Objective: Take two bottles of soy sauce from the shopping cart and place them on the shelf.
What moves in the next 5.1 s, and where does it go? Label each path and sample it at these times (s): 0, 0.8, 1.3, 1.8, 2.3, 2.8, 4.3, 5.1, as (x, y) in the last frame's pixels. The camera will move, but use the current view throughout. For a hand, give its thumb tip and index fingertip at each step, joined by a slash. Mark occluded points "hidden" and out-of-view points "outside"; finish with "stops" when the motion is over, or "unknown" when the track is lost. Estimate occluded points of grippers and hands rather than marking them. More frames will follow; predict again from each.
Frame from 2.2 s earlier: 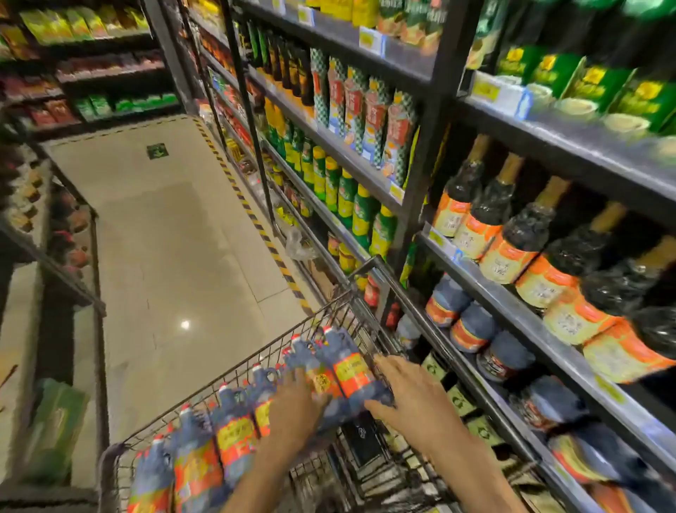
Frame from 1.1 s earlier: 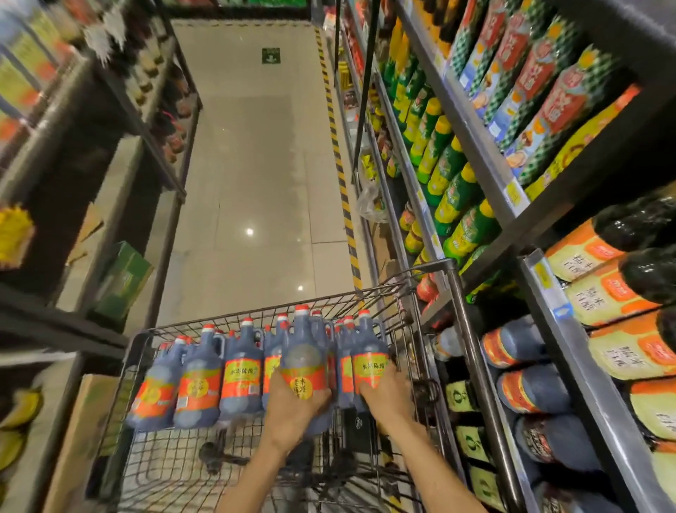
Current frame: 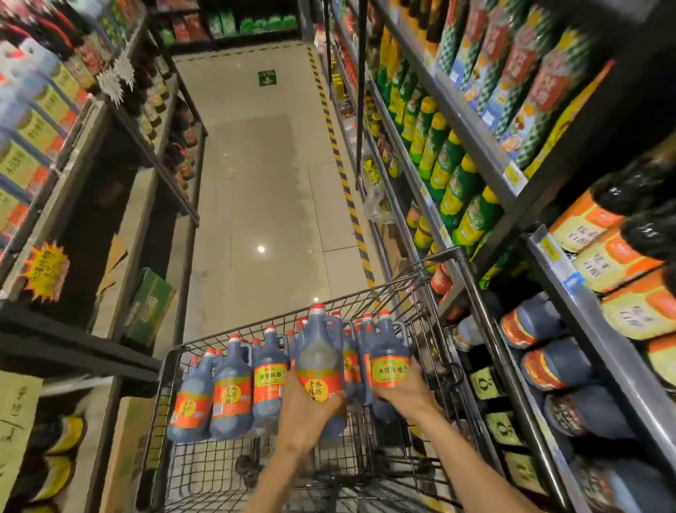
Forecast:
dark soy sauce jug with red cap and orange label: (319, 370) (478, 483) hidden hidden hidden hidden hidden hidden
dark soy sauce jug with red cap and yellow label: (389, 365) outside hidden hidden hidden hidden hidden hidden
left hand: (349, 396)/(320, 368) outside/(469, 431) outside unknown
right hand: (365, 391)/(393, 376) outside unknown

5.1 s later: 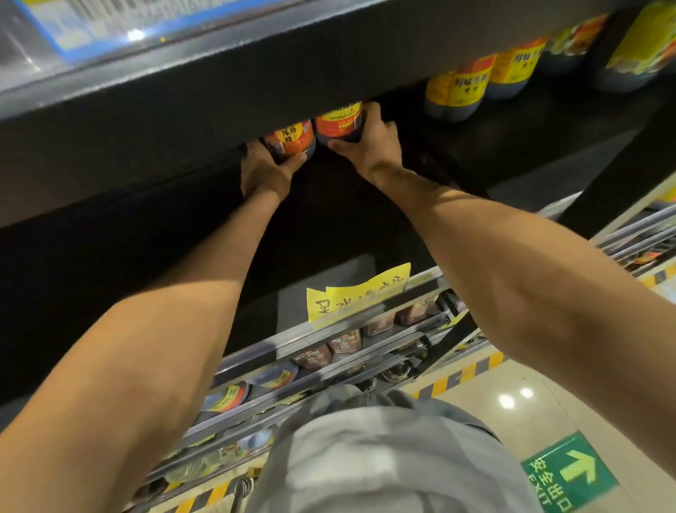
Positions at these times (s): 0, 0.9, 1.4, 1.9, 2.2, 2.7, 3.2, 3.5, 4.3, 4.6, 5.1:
left hand: (301, 153)/(261, 134) (271, 240)/(229, 207) outside unknown
right hand: (333, 142)/(361, 115) (289, 234)/(285, 175) outside unknown

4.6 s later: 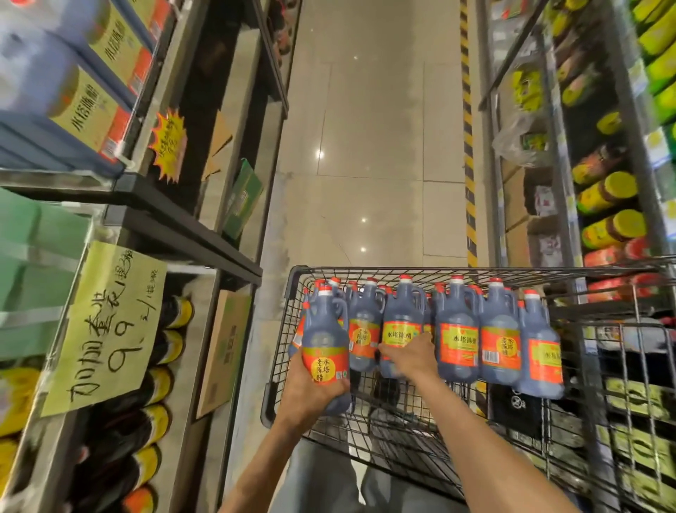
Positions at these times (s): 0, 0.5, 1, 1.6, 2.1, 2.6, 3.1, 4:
dark soy sauce jug with red cap and orange label: (325, 354) (372, 330) outside hidden hidden hidden hidden hidden
dark soy sauce jug with red cap and yellow label: (402, 328) (460, 345) outside hidden hidden hidden hidden hidden
left hand: (350, 386)/(318, 351) (386, 374)/(369, 332) outside/(659, 472) unknown
right hand: (370, 344)/(412, 338) (425, 367)/(455, 353) outside unknown

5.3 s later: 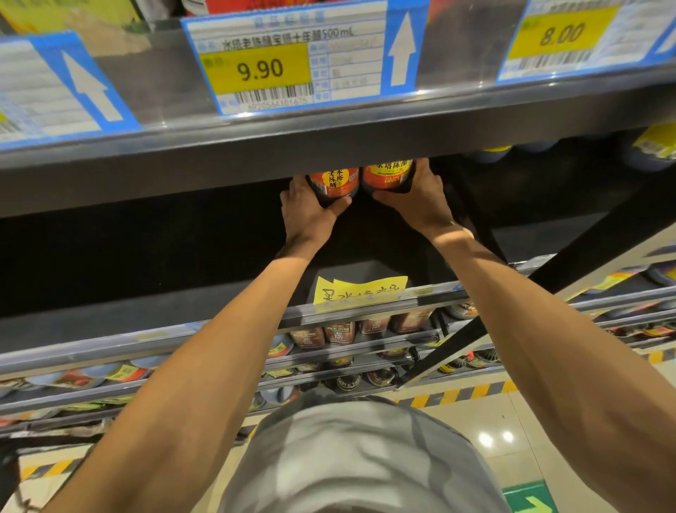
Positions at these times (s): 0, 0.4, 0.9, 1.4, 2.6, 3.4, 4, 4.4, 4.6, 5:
left hand: (348, 199)/(311, 172) (351, 201)/(315, 174) (320, 242)/(287, 206) (70, 420)/outside outside outside outside outside outside outside
right hand: (376, 194)/(406, 161) (378, 197)/(405, 166) (366, 228)/(401, 184) (83, 397)/(48, 316) outside outside outside outside outside outside

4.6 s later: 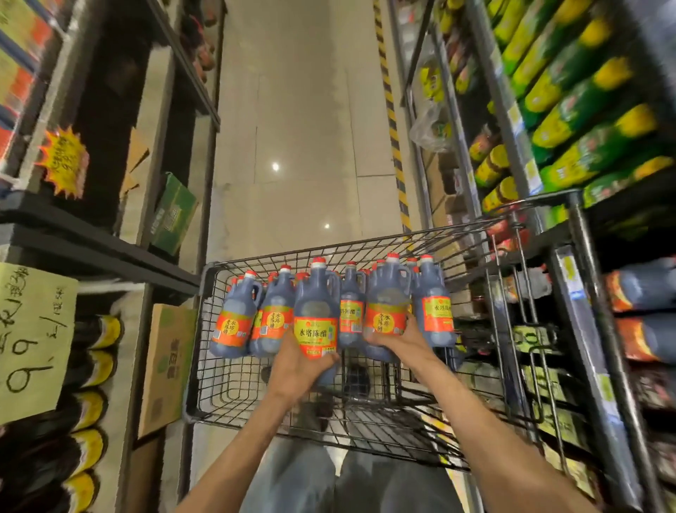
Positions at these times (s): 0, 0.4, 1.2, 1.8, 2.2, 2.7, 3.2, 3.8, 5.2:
dark soy sauce jug with red cap and yellow label: (316, 323) (356, 343) outside hidden hidden hidden hidden hidden hidden
dark soy sauce jug with red cap and orange label: (387, 311) (450, 362) outside hidden hidden hidden hidden hidden hidden
left hand: (336, 357)/(317, 332) (370, 387)/(367, 364) outside unknown
right hand: (363, 339)/(384, 314) (405, 383)/(440, 355) outside unknown

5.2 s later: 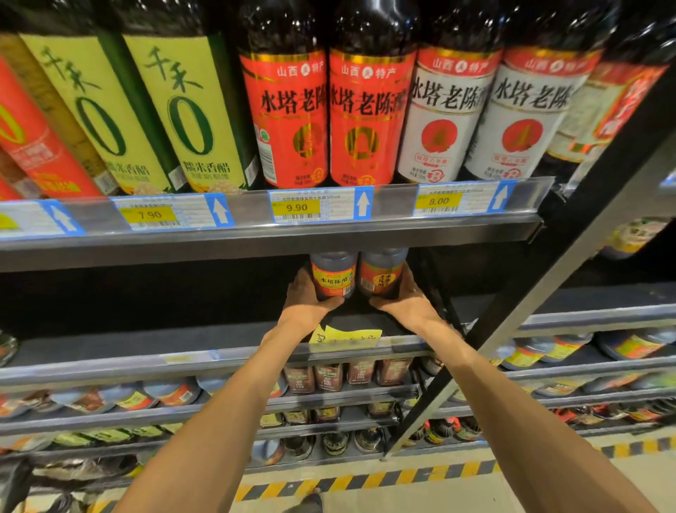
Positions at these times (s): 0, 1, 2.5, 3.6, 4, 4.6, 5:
dark soy sauce jug with red cap and yellow label: (334, 275) (302, 307) hidden hidden hidden hidden hidden
dark soy sauce jug with red cap and orange label: (381, 273) (352, 308) hidden hidden hidden hidden hidden
left hand: (343, 300)/(313, 272) (100, 475)/(57, 436) outside outside outside outside outside
right hand: (370, 304)/(401, 264) (178, 438)/(166, 369) outside outside outside outside outside

